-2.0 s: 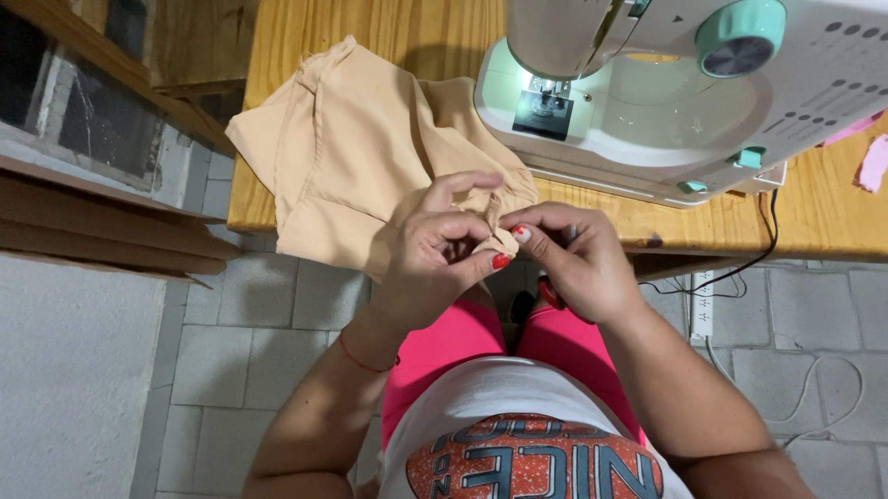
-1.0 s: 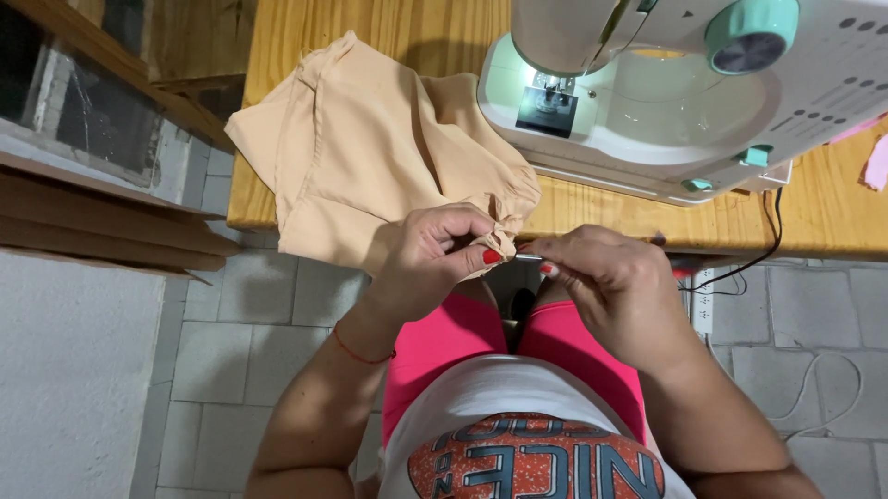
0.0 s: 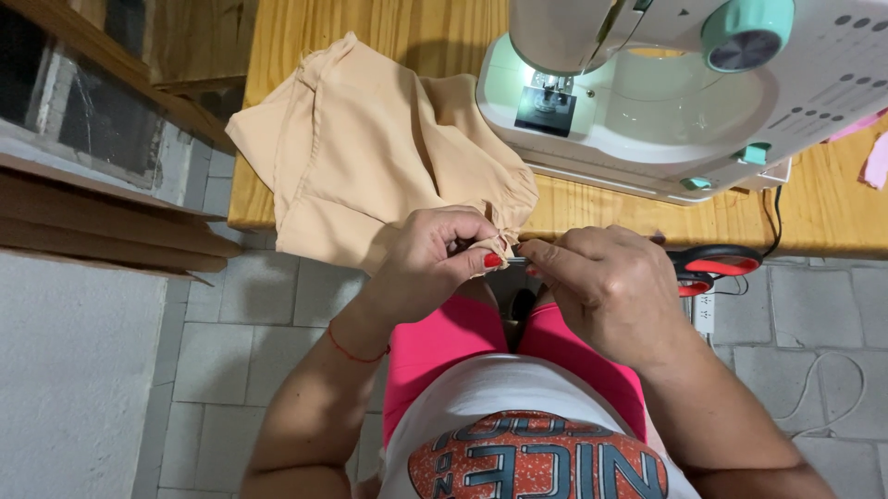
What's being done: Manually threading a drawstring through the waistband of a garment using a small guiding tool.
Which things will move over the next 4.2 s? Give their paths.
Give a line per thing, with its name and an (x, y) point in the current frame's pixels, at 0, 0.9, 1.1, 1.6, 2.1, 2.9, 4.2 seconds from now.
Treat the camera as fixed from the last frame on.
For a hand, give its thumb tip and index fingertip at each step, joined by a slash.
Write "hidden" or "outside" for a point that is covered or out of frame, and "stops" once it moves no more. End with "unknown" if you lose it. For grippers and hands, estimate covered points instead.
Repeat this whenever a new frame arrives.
scissors with red and black handles: (638, 263) (572, 281) (568, 280) (567, 279) (566, 278) (565, 278) (551, 288)
left hand: (492, 252)/(493, 268) (493, 246)/(476, 229) (505, 260)/(502, 259) (491, 246)/(496, 246) (499, 248)/(500, 251) (499, 250)/(502, 253) (514, 250)/(504, 256)
right hand: (541, 259)/(524, 246) (515, 255)/(519, 245) (515, 255)/(524, 246) (507, 252)/(514, 246) (506, 249)/(517, 250) (509, 248)/(521, 247) (517, 241)/(525, 250)

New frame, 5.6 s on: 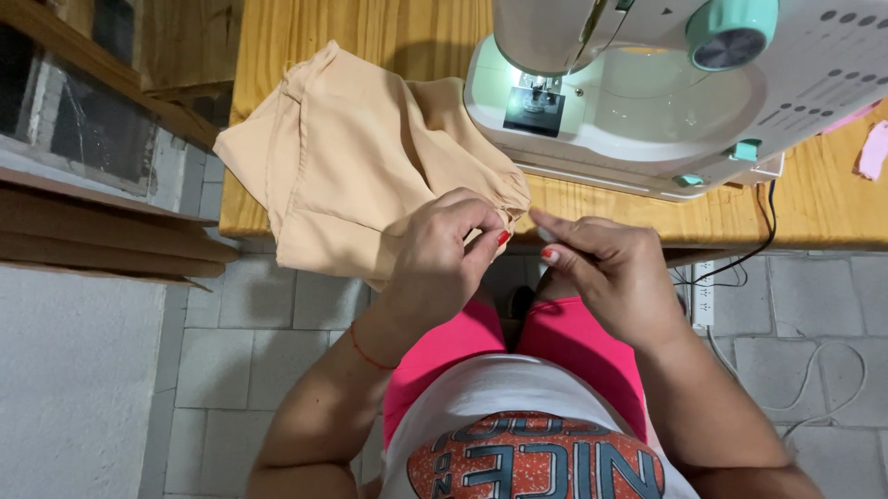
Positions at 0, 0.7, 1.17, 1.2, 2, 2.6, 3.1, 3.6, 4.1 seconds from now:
scissors with red and black handles: hidden (627, 262) (626, 264) (627, 264) (640, 262) (593, 283) (571, 280) (586, 271) (635, 271)
right hand: (540, 255)/(534, 223) (532, 247)/(528, 239) (533, 249)/(535, 240) (532, 249)/(535, 240) (539, 246)/(525, 235) (518, 251)/(524, 244) (511, 235)/(516, 242) (573, 224)/(565, 166) (543, 252)/(542, 246)

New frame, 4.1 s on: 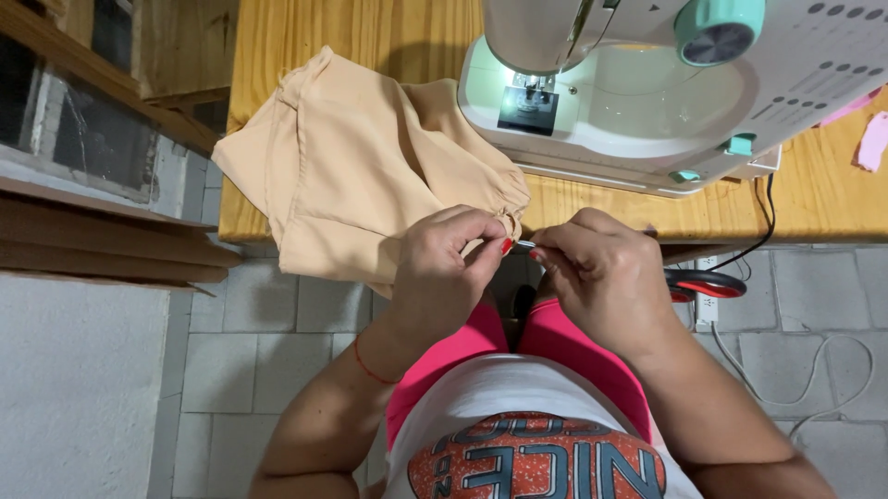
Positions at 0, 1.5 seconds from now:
scissors with red and black handles: (631, 269) (576, 276)
right hand: (540, 251)/(538, 246) (512, 238)/(515, 241)

